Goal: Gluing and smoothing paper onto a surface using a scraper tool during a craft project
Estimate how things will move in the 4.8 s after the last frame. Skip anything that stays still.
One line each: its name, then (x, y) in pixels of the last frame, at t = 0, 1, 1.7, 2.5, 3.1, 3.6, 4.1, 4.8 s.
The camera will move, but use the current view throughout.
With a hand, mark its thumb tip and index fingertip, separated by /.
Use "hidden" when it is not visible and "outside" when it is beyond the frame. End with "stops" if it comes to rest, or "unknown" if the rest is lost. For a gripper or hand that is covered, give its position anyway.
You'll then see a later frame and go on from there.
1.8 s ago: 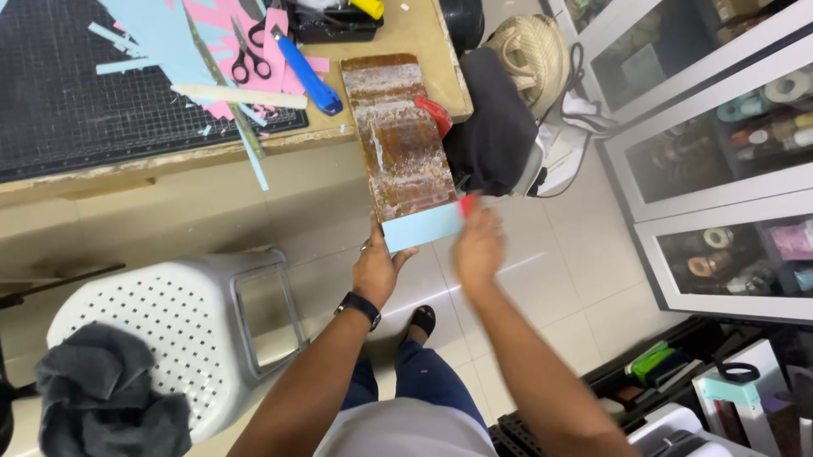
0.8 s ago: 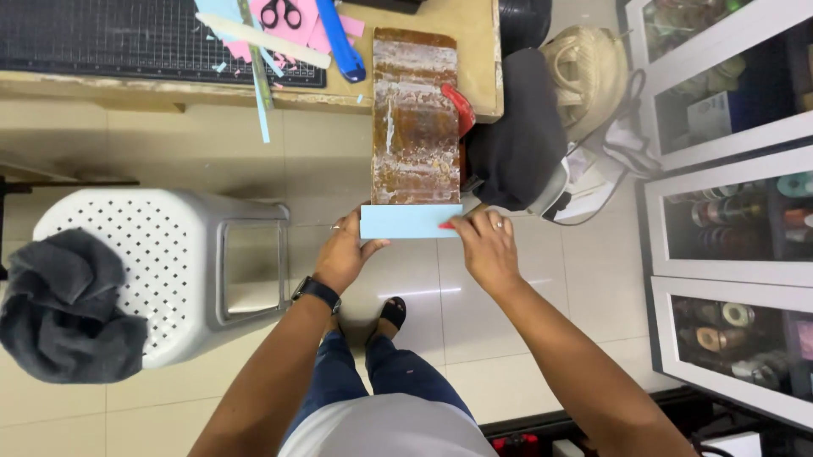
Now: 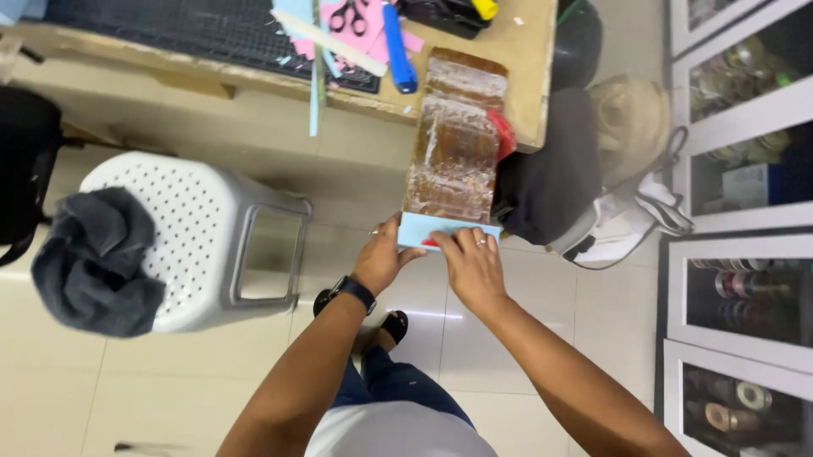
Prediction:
light blue paper-covered box: (442, 228) (479, 239) (416, 236) (482, 239) (456, 234) (442, 233) (439, 233) (454, 231)
red plastic scraper: (431, 242) (402, 221) (413, 219) (403, 221) (410, 226) (482, 236) (496, 236) (481, 251)
left hand: (428, 251)/(404, 216) (422, 253)/(403, 217) (426, 251)/(406, 217) (426, 251)/(405, 213) (415, 248)/(401, 213) (417, 250)/(399, 215) (415, 248)/(396, 215) (461, 261)/(466, 248)
right hand: (445, 250)/(435, 236) (418, 231)/(409, 219) (423, 230)/(416, 212) (420, 237)/(411, 217) (412, 246)/(423, 222) (489, 255)/(500, 238) (498, 258)/(508, 236) (488, 261)/(487, 251)

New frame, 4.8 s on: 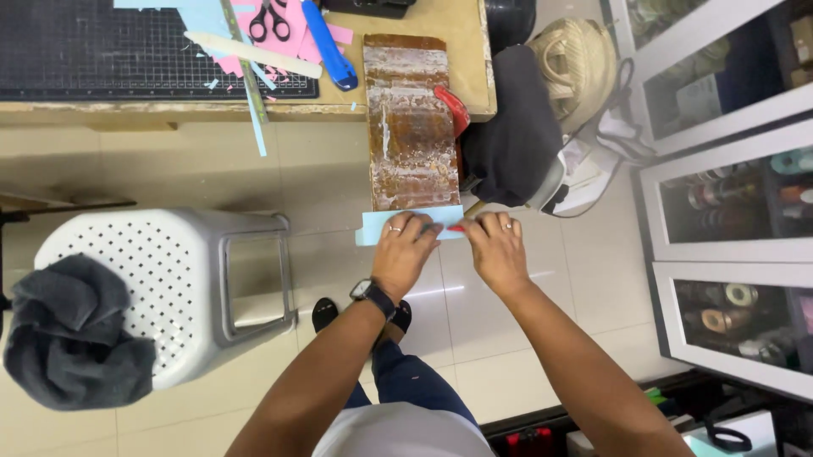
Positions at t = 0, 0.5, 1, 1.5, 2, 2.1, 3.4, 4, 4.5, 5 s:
light blue paper-covered box: (424, 216) (426, 220) (427, 224) (427, 223) (420, 220) (420, 222) (428, 214) (424, 223) (422, 215) (453, 216)
red plastic scraper: (455, 228) (446, 233) (449, 225) (450, 213) (440, 213) (434, 215) (392, 220) (388, 231) (383, 233) (364, 217)
left hand: (438, 243)/(440, 229) (429, 241)/(423, 221) (429, 245)/(421, 225) (428, 241)/(422, 223) (428, 240)/(415, 222) (428, 240)/(415, 223) (400, 238)/(373, 201) (387, 250)/(367, 209) (396, 245)/(370, 208) (393, 246)/(373, 209)
right hand: (464, 237)/(460, 227) (460, 237)/(452, 231) (461, 231)/(453, 226) (461, 221)/(457, 210) (451, 219)/(451, 210) (445, 220)/(445, 211) (392, 234)/(401, 228) (382, 244)/(395, 235) (395, 241)/(390, 235) (379, 222)/(376, 220)

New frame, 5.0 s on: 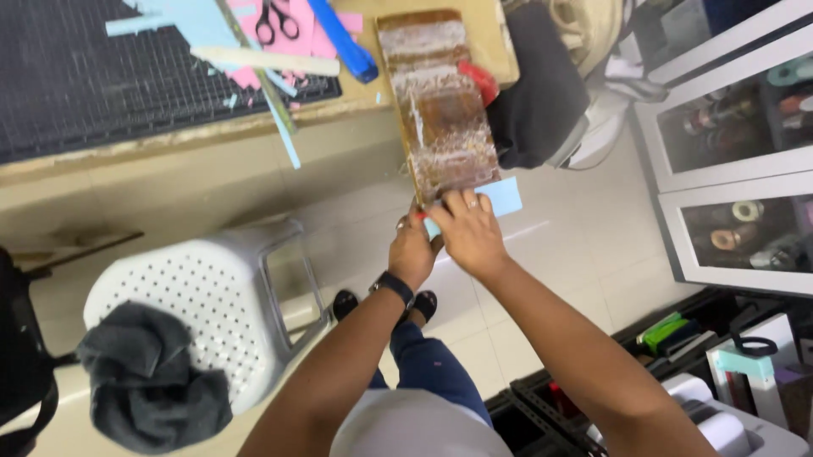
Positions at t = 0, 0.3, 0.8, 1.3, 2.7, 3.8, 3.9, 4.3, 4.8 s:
light blue paper-covered box: (500, 198) (502, 199) (472, 204) (466, 208) (461, 213) (463, 211) (466, 205) (461, 212) (459, 213)
red plastic scraper: (420, 216) (427, 201) (454, 213) (520, 191) (541, 201) (411, 224) (462, 209) (422, 220) (496, 202)
left hand: (443, 238)/(416, 203) (443, 238)/(417, 203) (449, 235)/(418, 208) (446, 238)/(422, 219) (440, 241)/(414, 224) (425, 241)/(408, 219) (437, 240)/(413, 224) (421, 236)/(408, 224) (441, 239)/(417, 226)
right hand: (437, 218)/(433, 217) (436, 207)/(436, 202) (466, 231)/(464, 219) (523, 210)/(530, 197) (540, 214)/(549, 208) (415, 237)/(423, 234) (471, 225)/(474, 217) (431, 240)/(432, 224) (504, 222)/(505, 213)

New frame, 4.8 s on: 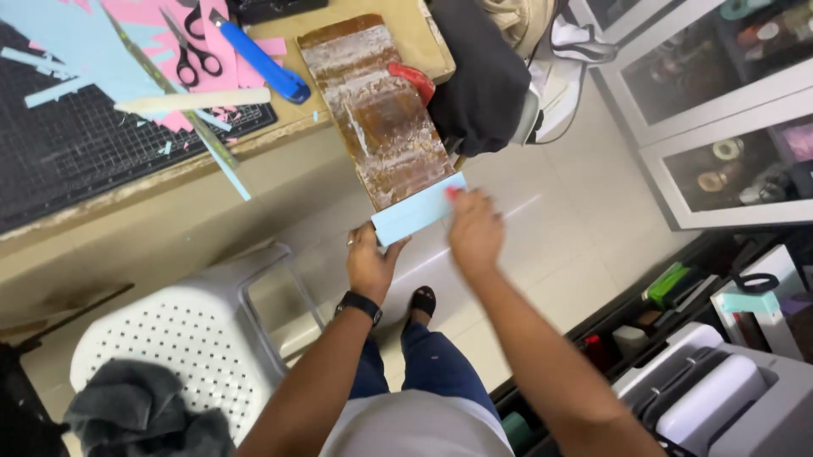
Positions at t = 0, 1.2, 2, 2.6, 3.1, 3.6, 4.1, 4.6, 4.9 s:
light blue paper-covered box: (419, 211) (441, 201) (437, 206) (427, 220) (404, 223) (398, 222) (463, 189) (415, 212) (435, 199)
red plastic scraper: (452, 193) (461, 185) (450, 192) (426, 201) (415, 224) (397, 218) (390, 225) (424, 195) (396, 219)
left hand: (407, 240)/(381, 231) (451, 218)/(449, 205) (435, 226)/(433, 212) (425, 234)/(418, 222) (414, 240)/(352, 230) (424, 231)/(377, 219) (422, 230)/(378, 215) (423, 231)/(380, 213) (412, 233)/(380, 214)
right hand: (464, 211)/(464, 201) (476, 187)/(468, 182) (469, 195)/(460, 190) (443, 203)/(437, 199) (431, 228)/(423, 223) (412, 220)/(403, 215) (413, 229)/(397, 222) (435, 206)/(425, 193) (405, 233)/(404, 207)

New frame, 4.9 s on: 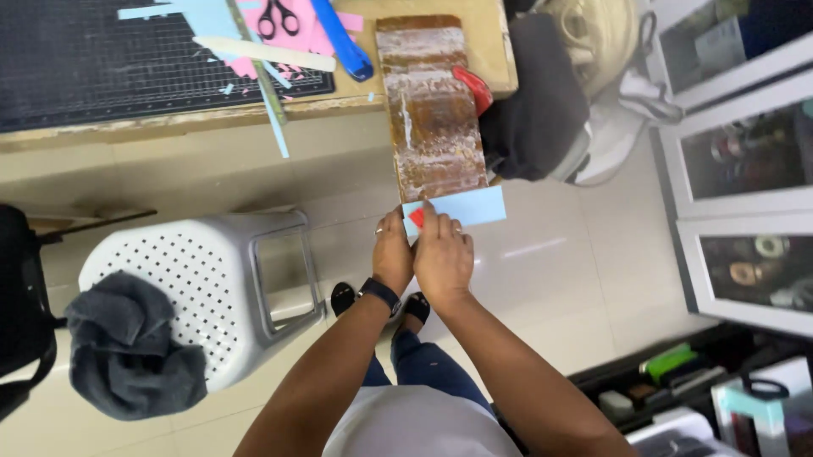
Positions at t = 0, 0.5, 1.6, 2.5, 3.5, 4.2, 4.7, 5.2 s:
light blue paper-covered box: (460, 208) (448, 209) (442, 213) (434, 249) (449, 214) (452, 225) (464, 225) (458, 232)
red plastic scraper: (417, 217) (495, 197) (485, 216) (451, 138) stops
yellow-handled glue roller: hidden hidden hidden outside outside outside outside (477, 68)
left hand: (428, 235)/(402, 208) (435, 237)/(408, 218) (421, 240)/(397, 227) (410, 294)/(403, 267) (452, 212)/(441, 212) (453, 217)/(429, 226) (463, 224)/(440, 226) (448, 232)/(438, 230)
right hand: (421, 232)/(428, 207) (500, 218)/(507, 195) (496, 220)/(494, 215) (499, 252)/(484, 237) outside outside outside (509, 72)/(477, 54)

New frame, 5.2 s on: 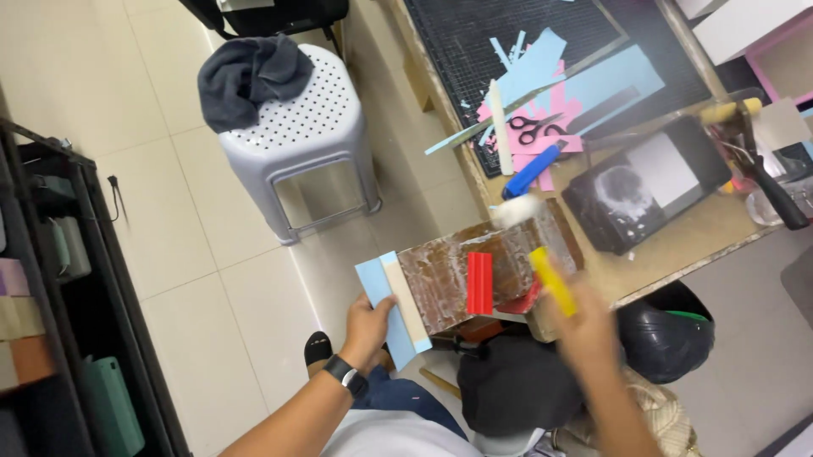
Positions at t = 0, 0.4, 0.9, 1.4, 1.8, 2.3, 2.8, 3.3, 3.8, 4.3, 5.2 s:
yellow-handled glue roller: (540, 258) (408, 319) (390, 286) (392, 280) (382, 300) (389, 333) (395, 343) (396, 335) (444, 386) (424, 377) (444, 383)
right hand: (549, 295)/(553, 263) (433, 361)/(423, 327) (411, 322)/(406, 294) (416, 319)/(406, 292) (409, 343)/(399, 311) (420, 373)/(409, 343) (424, 384)/(412, 357) (425, 374)/(412, 347) (451, 431)/(463, 418) (437, 413)/(442, 377) (458, 418)/(466, 386)

